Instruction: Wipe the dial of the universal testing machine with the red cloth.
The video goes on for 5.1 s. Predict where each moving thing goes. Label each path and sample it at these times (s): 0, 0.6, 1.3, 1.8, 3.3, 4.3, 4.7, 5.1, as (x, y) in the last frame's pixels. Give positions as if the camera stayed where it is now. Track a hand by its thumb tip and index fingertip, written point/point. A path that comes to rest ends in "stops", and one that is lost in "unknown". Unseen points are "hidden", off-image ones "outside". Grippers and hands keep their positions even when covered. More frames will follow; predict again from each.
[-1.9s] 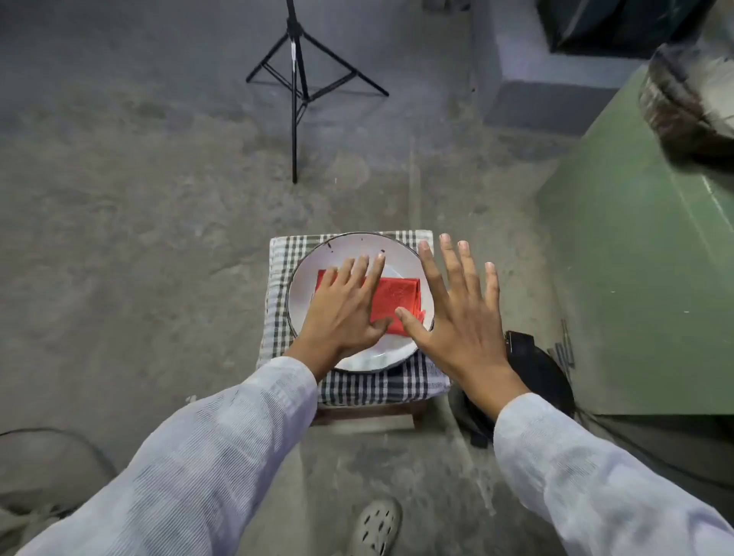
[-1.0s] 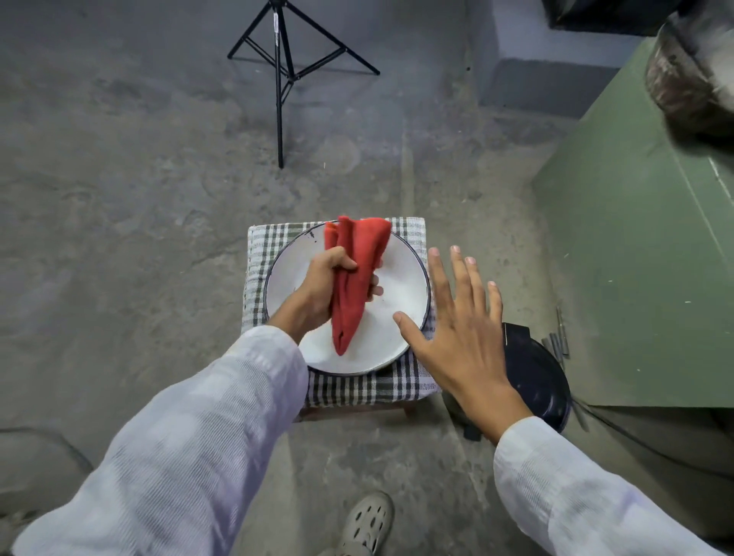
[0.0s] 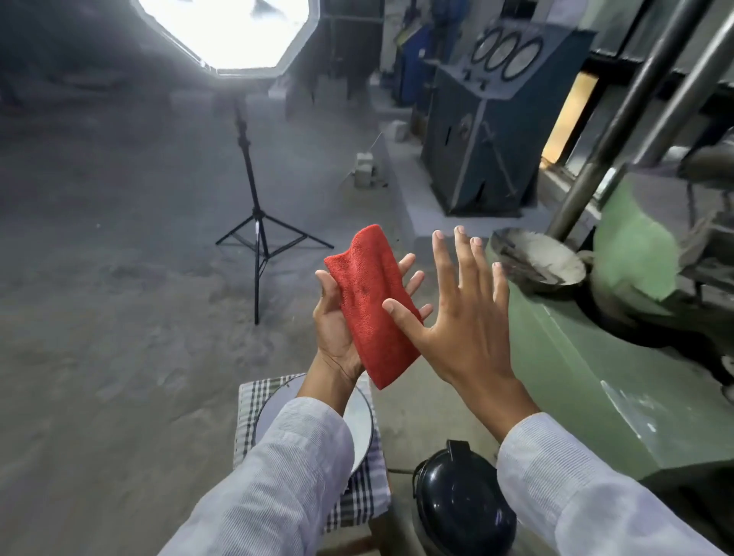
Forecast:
red cloth: (374, 304) outside hidden hidden hidden hidden hidden hidden
left hand: (344, 261)/(420, 258) outside unknown
right hand: (394, 294)/(449, 227) outside unknown

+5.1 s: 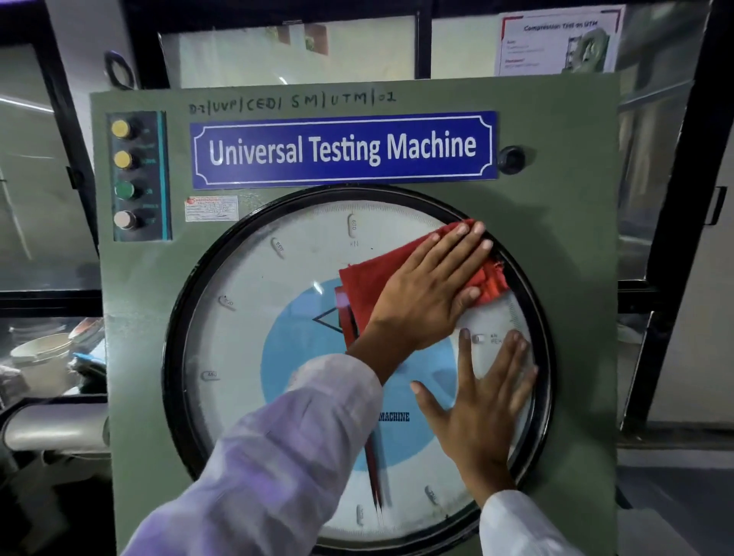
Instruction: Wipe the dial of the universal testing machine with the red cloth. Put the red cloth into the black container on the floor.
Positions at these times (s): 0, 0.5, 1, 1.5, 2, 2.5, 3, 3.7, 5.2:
red cloth: (419, 279) (312, 286) (293, 257) (253, 247) (454, 248) (231, 259) (210, 259) outside hidden
left hand: (475, 285)/(481, 238) (369, 264)/(340, 222) (332, 247)/(315, 200) (308, 206)/(284, 199) (497, 258)/(486, 228) (290, 252)/(227, 198) (208, 268)/(223, 198) outside unknown
right hand: (417, 379)/(470, 332) (404, 360)/(458, 312) (407, 364)/(464, 318) (404, 362)/(461, 316) (409, 364)/(464, 319) (408, 364)/(465, 318) (395, 366)/(460, 317) outside/(8, 359) unknown

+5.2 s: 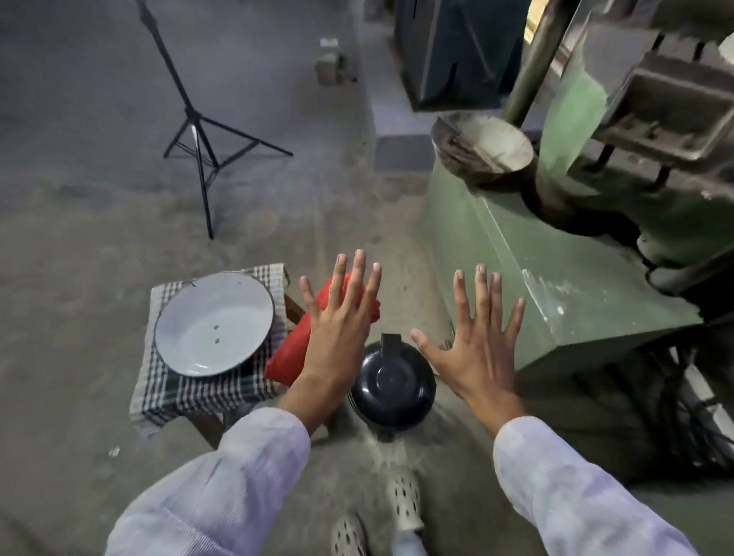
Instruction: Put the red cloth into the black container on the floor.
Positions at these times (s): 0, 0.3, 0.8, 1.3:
red cloth: (318, 330) (341, 363) (355, 369) (383, 361)
left hand: (346, 326)/(372, 262) (366, 361)/(383, 316) (380, 372)/(393, 352) (404, 370)/(412, 341)
right hand: (416, 330)/(464, 270) (424, 348)/(459, 308) (422, 346)/(446, 322) (432, 353)/(457, 331)

